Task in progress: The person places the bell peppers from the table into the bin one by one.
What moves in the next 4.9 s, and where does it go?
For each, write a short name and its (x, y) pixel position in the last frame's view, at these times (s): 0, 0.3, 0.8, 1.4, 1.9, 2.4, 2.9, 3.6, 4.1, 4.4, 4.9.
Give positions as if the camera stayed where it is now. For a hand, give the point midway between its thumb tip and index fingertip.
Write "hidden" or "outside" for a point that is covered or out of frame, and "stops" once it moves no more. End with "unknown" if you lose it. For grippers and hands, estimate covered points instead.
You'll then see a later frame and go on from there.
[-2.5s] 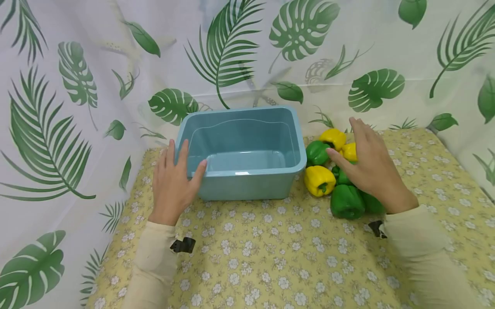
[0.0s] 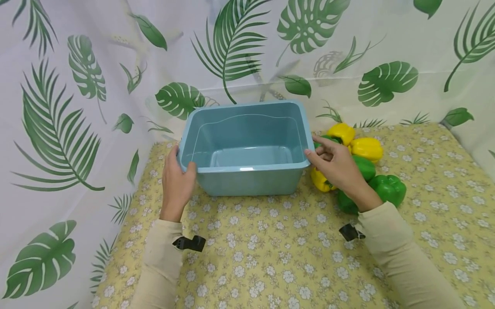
right hand: (310, 144) (311, 145) (313, 148) (313, 150) (314, 150) (314, 155) (315, 154) (315, 155) stops

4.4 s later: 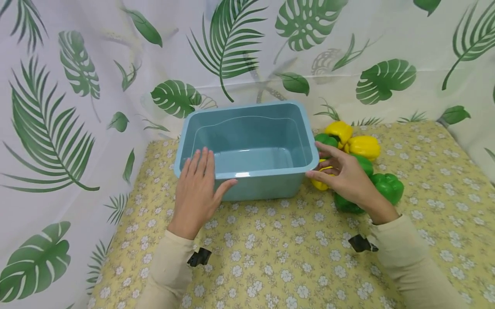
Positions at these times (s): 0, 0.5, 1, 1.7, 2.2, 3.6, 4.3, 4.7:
right hand: (313, 157) (314, 158) (326, 153) (352, 147) (367, 152) (373, 176) (375, 180) (374, 183)

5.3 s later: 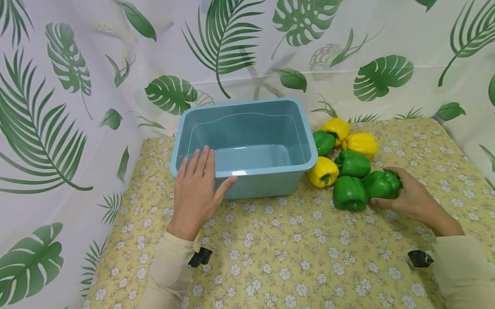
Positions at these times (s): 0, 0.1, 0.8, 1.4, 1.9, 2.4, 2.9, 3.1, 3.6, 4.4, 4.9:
green bell pepper: (382, 186) (383, 186) (388, 181) (391, 172) (386, 163) (379, 154) (373, 143) (368, 140) (355, 132) (338, 128) (330, 126)
right hand: (373, 181) (374, 181) (379, 177) (383, 168) (380, 159) (375, 152) (368, 143) (364, 140) (353, 133) (339, 128) (331, 128)

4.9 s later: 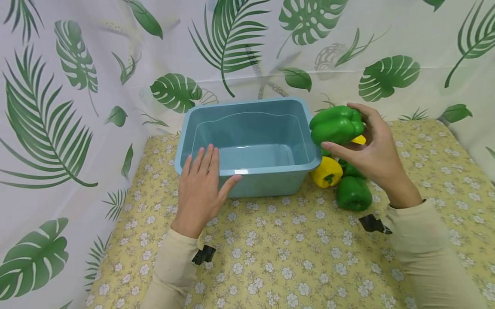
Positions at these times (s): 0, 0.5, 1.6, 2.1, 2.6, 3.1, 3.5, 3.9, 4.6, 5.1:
green bell pepper: (336, 125) (330, 127) (318, 130) (314, 133) (311, 135) (310, 130) (308, 131) (307, 134) (306, 135) (296, 143)
right hand: (336, 128) (329, 128) (319, 131) (316, 134) (313, 136) (310, 131) (309, 131) (309, 135) stops

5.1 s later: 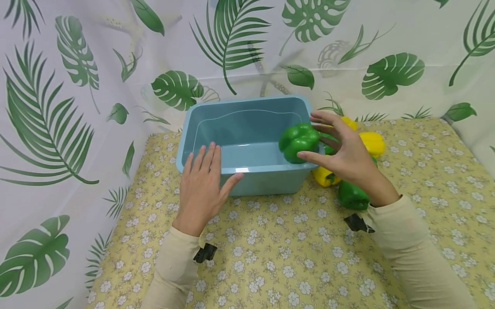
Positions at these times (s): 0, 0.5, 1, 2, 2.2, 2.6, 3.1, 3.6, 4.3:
green bell pepper: (299, 143) (275, 152) stops
right hand: (308, 136) (317, 129) (330, 128) (349, 152) (350, 156) (349, 164) (348, 171) (348, 175) (348, 180)

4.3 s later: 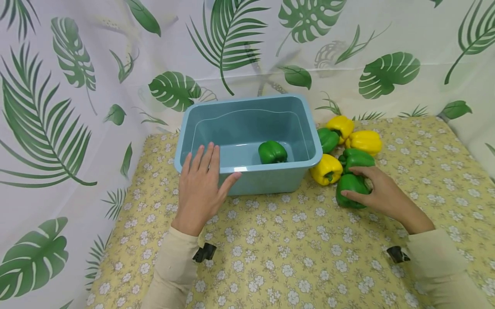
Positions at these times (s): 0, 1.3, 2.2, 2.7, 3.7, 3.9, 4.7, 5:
green bell pepper: (353, 191) (354, 193) (354, 194) (354, 194) (359, 190) (361, 185) (361, 162) (360, 152)
right hand: (345, 179) (347, 183) (346, 187) (346, 188) (351, 183) (354, 180) (357, 159) (355, 149)

